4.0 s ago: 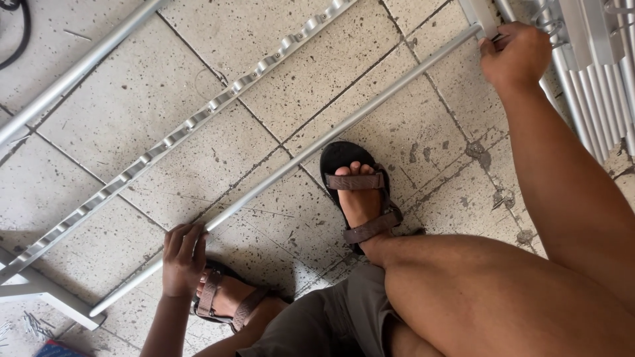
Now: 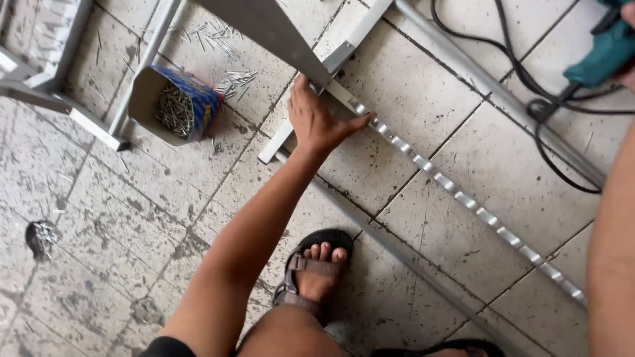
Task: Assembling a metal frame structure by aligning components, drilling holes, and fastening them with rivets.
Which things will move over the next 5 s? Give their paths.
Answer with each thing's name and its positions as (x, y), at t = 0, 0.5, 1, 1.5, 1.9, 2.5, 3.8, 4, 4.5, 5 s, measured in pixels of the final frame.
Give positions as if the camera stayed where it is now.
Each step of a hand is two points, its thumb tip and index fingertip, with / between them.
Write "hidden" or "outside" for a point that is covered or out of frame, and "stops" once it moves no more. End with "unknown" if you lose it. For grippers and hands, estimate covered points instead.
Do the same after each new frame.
teal corded electric drill: (605, 54) outside outside (372, 124) (370, 119) (364, 118) (370, 114) (374, 111) (370, 108) (350, 111)
left hand: (371, 117)/(306, 74) (377, 116)/(312, 69) (379, 117)/(322, 67) (381, 118)/(326, 70) (380, 120)/(327, 67) (381, 121)/(328, 67) (382, 117)/(333, 67) (383, 119)/(334, 67) (384, 120)/(332, 67) (376, 121)/(330, 65)

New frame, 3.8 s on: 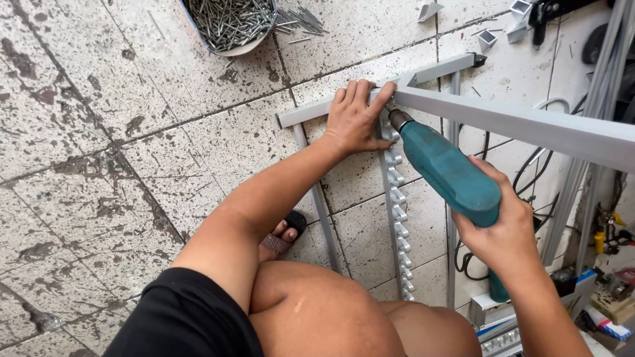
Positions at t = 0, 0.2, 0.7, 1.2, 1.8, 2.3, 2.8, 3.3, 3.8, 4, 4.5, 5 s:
teal corded electric drill: (449, 171) (452, 169) (453, 167) (456, 167) (433, 219) (351, 180) (347, 176) (341, 152) (334, 163) (341, 169) (558, 285) (545, 109)
left hand: (392, 146)/(394, 84) (391, 147)/(394, 84) (390, 148)/(391, 83) (390, 147)/(394, 81) (325, 160)/(288, 102) (315, 144)/(288, 111) (317, 142)/(289, 110) (318, 144)/(289, 108) (313, 140)/(288, 116) (318, 142)/(283, 109) (412, 185)/(412, 149) (464, 95)/(446, 51)
right hand: (456, 211)/(472, 161) (457, 208)/(474, 160) (459, 208)/(474, 157) (461, 208)/(484, 161) (439, 267)/(468, 214) (377, 227)/(373, 168) (382, 225)/(368, 164) (379, 198)/(355, 131) (364, 199)/(343, 136) (363, 212)/(358, 146) (553, 308)/(590, 267) (550, 120)/(547, 126)

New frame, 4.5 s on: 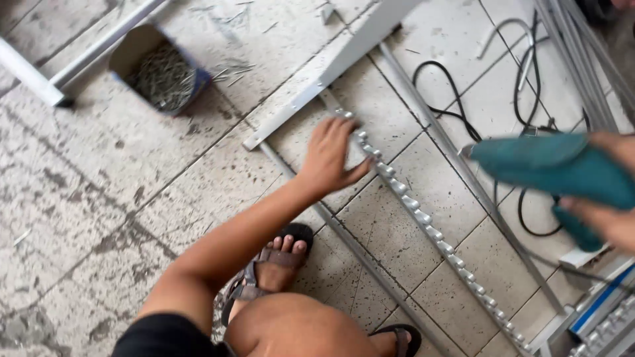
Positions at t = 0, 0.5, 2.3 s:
teal corded electric drill: (551, 167) (454, 23) hidden
left hand: (371, 146)/(353, 116) (404, 58)/(365, 33) (404, 57)/(364, 28)
right hand: (563, 194)/(568, 130) (461, 29)/(472, 36) unknown

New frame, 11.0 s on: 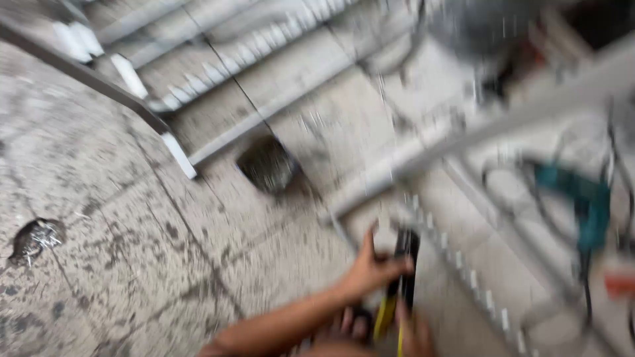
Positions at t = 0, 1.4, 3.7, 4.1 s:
black rivet gun with yellow handles: (401, 288) (419, 240) (401, 248) (404, 244)
left hand: (409, 265)/(376, 222) (431, 212)/(384, 183) (414, 198)/(384, 182) (411, 194)/(385, 183)
right hand: (394, 327)/(400, 303) (406, 255)/(416, 261) unknown

